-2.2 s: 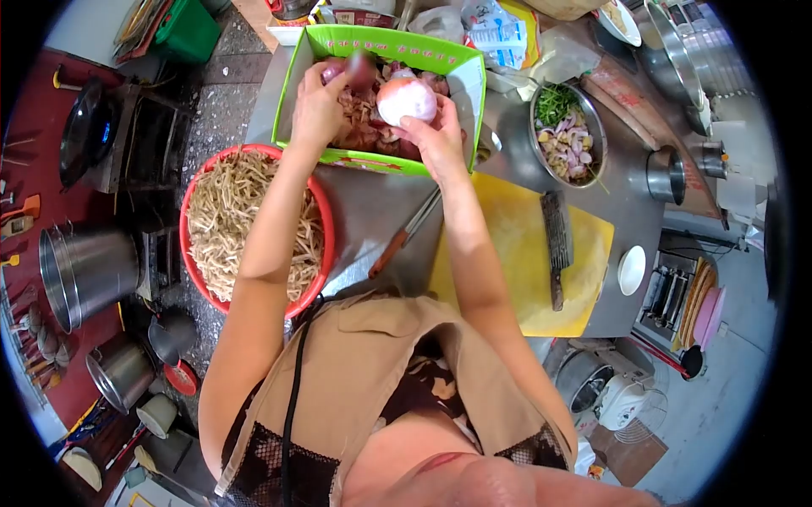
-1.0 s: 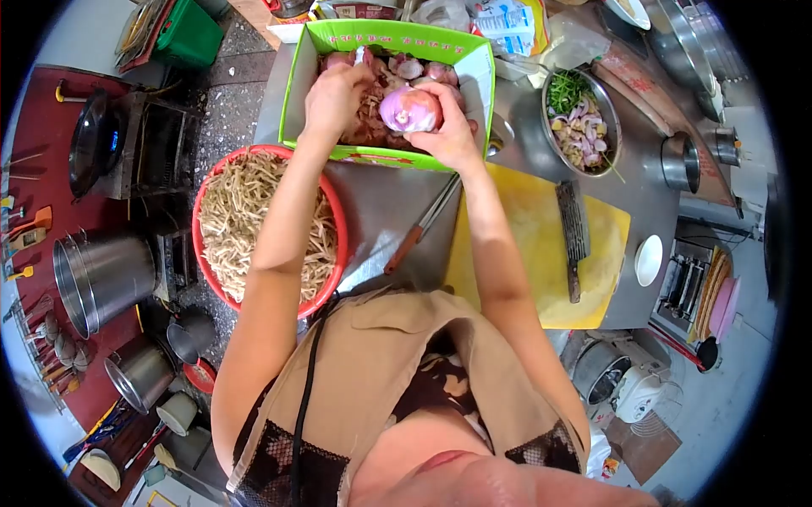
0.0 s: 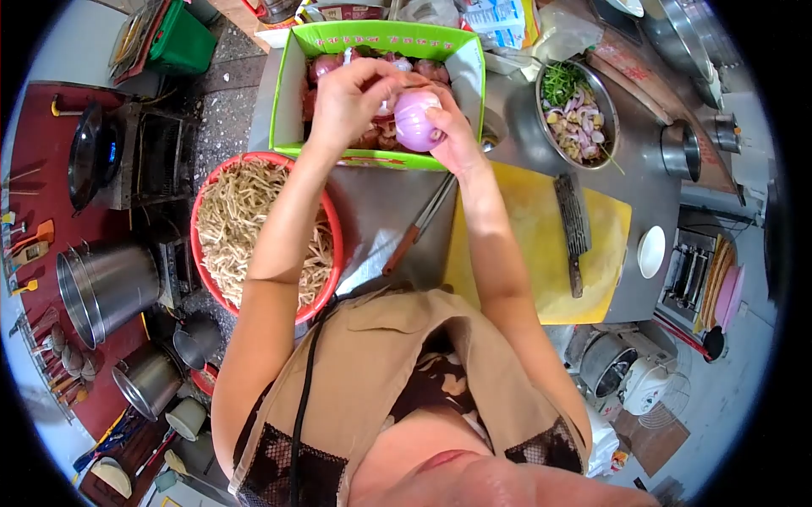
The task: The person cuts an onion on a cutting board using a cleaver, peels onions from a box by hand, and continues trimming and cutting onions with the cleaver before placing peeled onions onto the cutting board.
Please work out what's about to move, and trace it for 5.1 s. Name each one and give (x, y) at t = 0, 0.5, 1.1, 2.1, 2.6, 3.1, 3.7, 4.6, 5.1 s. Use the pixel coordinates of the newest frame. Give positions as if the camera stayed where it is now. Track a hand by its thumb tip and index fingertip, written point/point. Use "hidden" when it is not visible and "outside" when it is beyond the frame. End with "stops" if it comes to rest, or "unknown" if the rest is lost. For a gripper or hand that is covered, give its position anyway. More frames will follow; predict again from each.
pale purple onion: (419, 120) (420, 118) (414, 127) (428, 103) stops
left hand: (397, 81)/(398, 73) (387, 100)/(389, 83) (385, 113)/(383, 113) (407, 113)/(404, 98) (400, 103)/(395, 96) (353, 93)/(358, 82) (403, 103)/(398, 101) (399, 100)/(398, 101) (380, 97)/(377, 81)
right hand: (430, 108)/(414, 89) (441, 96)/(411, 89) (421, 120)/(409, 98) (445, 85)/(434, 78) (433, 91)/(451, 81) (460, 87)/(426, 81) (456, 88)/(446, 77) (455, 88)/(447, 79) (460, 84)/(432, 72)

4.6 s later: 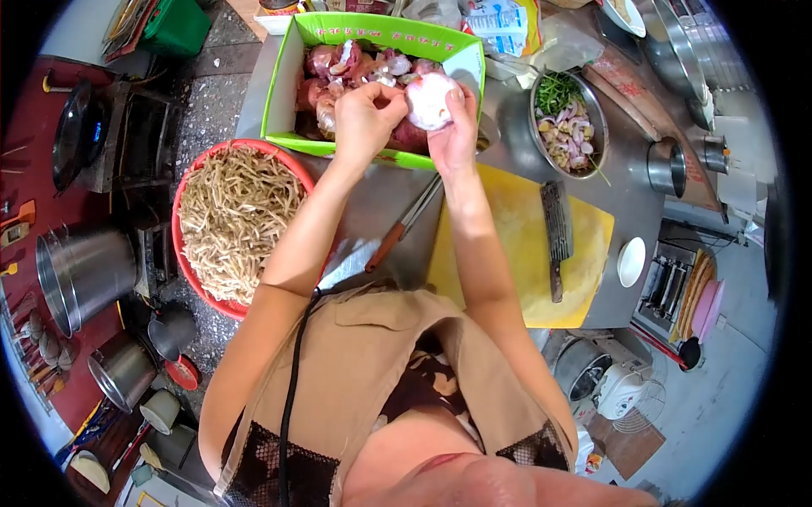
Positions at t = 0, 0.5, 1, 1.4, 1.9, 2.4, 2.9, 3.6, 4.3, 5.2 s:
pale purple onion: (431, 100) (429, 103) (425, 107) (425, 108) (442, 120) (416, 125) (485, 217) (588, 245) (594, 249) (594, 249)
dark red onion: (429, 67) (429, 67) (429, 67) (429, 67) (429, 67) (429, 67) (429, 67) (429, 67) (449, 96) (413, 102)
cleaver with dark blade: (557, 234) (557, 234) (557, 234) (557, 234) (557, 234) (557, 234) (557, 234) (557, 234) (548, 235) (403, 132)
left hand: (400, 96)/(398, 97) (381, 91)/(380, 75) (381, 85)/(379, 76) (399, 105)/(398, 98) (352, 90)/(355, 72) (384, 102)/(427, 102) (471, 203)/(474, 204) (461, 113)/(437, 75) (428, 107)/(404, 61) (400, 111)/(396, 82)
right hand: (457, 90)/(449, 79) (461, 85)/(434, 72) (447, 90)/(440, 81) (429, 98)/(438, 84) (465, 93)/(428, 91) (483, 91)/(470, 85) (492, 210)/(494, 197) (608, 248)/(605, 255) (536, 270)/(544, 272) (464, 188)/(460, 160)

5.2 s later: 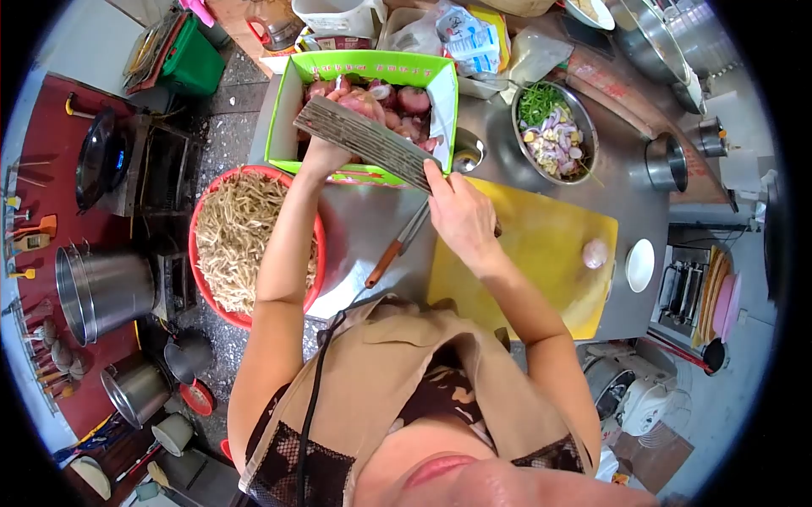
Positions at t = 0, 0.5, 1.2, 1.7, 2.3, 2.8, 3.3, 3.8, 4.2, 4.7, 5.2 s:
dark red onion: (359, 112) (344, 117) (352, 117) (377, 118) (354, 126) (353, 126) (358, 116) (366, 133) (387, 126) (399, 132) (395, 137)
cleaver with dark blade: (381, 148) (359, 133) (352, 94) (399, 89) (366, 142) (348, 112) (421, 109) (520, 231) stops
left hand: (376, 130)/(370, 105) (378, 134)/(372, 124) (372, 134)/(331, 93) (365, 112)/(374, 104) (341, 102)/(356, 101) (341, 101)/(361, 98) (336, 97)/(356, 88) (361, 109)/(356, 108) (365, 94)/(374, 103) (361, 103)/(338, 90) (357, 106)/(358, 100)
right hand: (438, 192)/(430, 166) (409, 180)/(406, 150) (391, 140)/(394, 130) (411, 143)/(411, 123) (414, 200)/(416, 162) (399, 176)/(397, 139) (441, 171)/(438, 147) (503, 229)/(522, 214) (379, 137)/(381, 117) (406, 140)/(400, 111) (393, 151)/(395, 119)

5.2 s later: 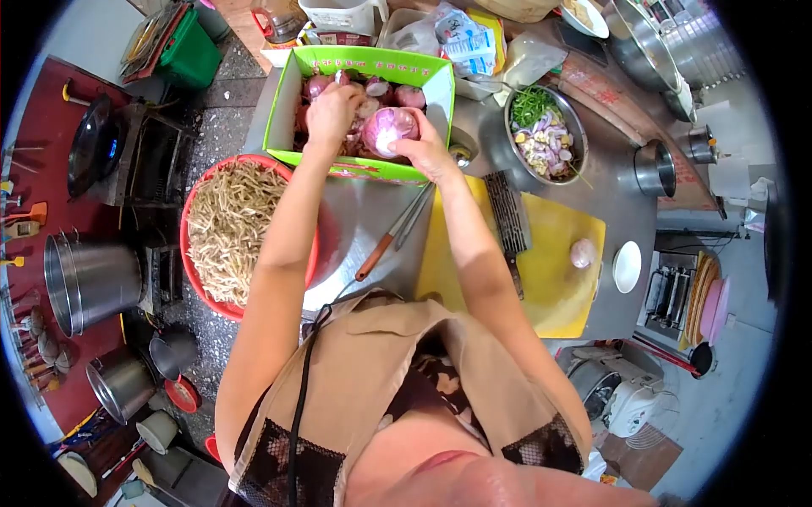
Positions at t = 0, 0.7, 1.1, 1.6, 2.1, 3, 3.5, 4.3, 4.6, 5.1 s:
dark red onion: (391, 132) (391, 128) (392, 126) (383, 124) (413, 111) (406, 120) (399, 122) (404, 125) (394, 128) (393, 130)
left hand: (356, 100)/(357, 94) (334, 105)/(340, 96) (399, 116)/(392, 100) (358, 100)/(356, 96) (333, 118)/(336, 96) (382, 116)/(380, 111) (350, 106)/(350, 89) (385, 121)/(384, 114) (366, 105)/(365, 96) (383, 117)/(372, 108)
right hand: (390, 144)/(393, 113) (384, 149)/(395, 110) (383, 144)/(394, 108) (376, 147)/(398, 112) (418, 116)/(424, 99) (393, 131)/(410, 106) (393, 134)/(410, 107) (391, 136)/(410, 109) (386, 144)/(402, 110) (380, 140)/(399, 112)

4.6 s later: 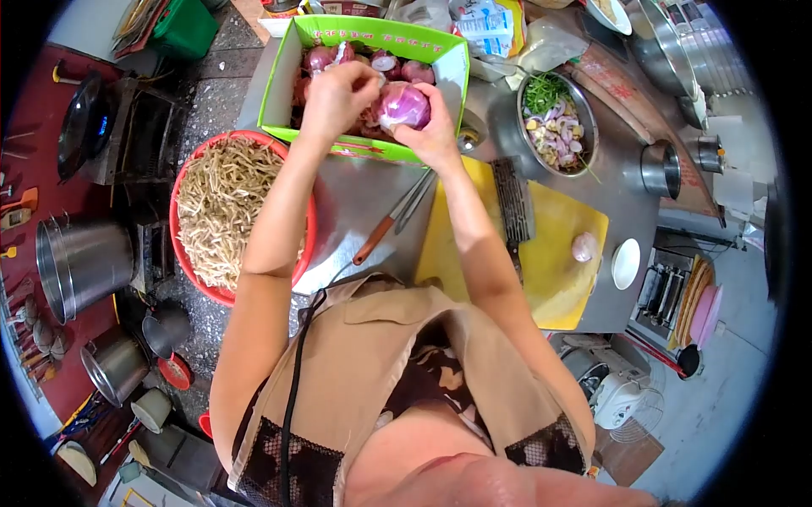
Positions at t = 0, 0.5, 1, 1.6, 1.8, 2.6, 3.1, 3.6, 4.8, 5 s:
left hand: (375, 81)/(374, 72) (392, 95)/(380, 84) (384, 99)/(377, 98) (333, 75)/(328, 74) (350, 81)/(358, 69) (380, 106)/(378, 100) (362, 84)/(360, 87) (392, 100)/(395, 82) (389, 100)/(390, 89) (386, 91)/(382, 83)
right hand: (394, 124)/(413, 89) (387, 120)/(411, 90) (398, 120)/(409, 91) (397, 117)/(433, 90) (403, 112)/(434, 89) (387, 125)/(413, 91) (392, 125)/(418, 90) (410, 114)/(431, 88) (404, 118)/(423, 91) (401, 123)/(419, 93)

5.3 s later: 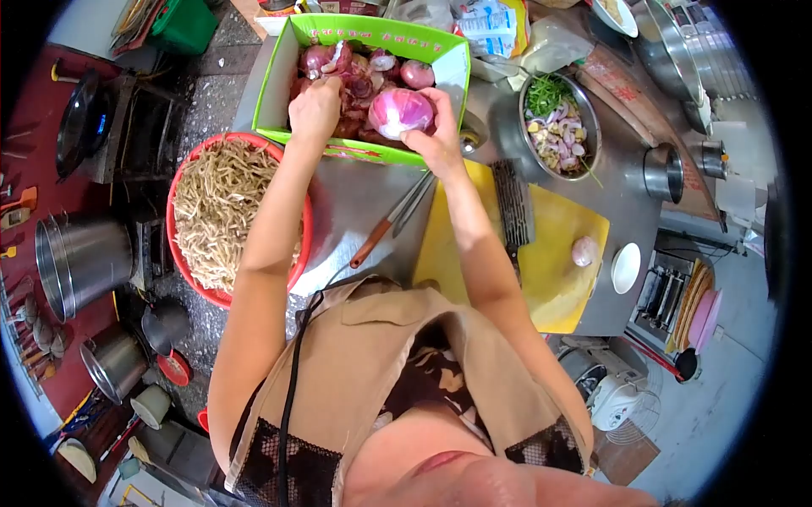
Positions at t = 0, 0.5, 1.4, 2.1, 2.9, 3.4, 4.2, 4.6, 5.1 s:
dark red onion: (401, 114) (405, 118) (395, 117) (416, 105) (444, 101) (427, 98) (408, 115) (416, 110) (419, 112)
left hand: (340, 90)/(335, 88) (374, 119)/(396, 101) (344, 56)/(343, 55) (384, 101)/(383, 93) (381, 83)/(393, 79) (424, 101)/(434, 81) (395, 96)/(393, 88) (361, 98)/(371, 76) (395, 101)/(388, 94)
right hand: (402, 130)/(417, 93) (401, 131)/(405, 97) (394, 137)/(411, 93) (410, 124)/(429, 90) (445, 121)/(461, 84) (403, 111)/(430, 78) (401, 131)/(420, 92) (405, 128)/(431, 94) (406, 131)/(425, 97)

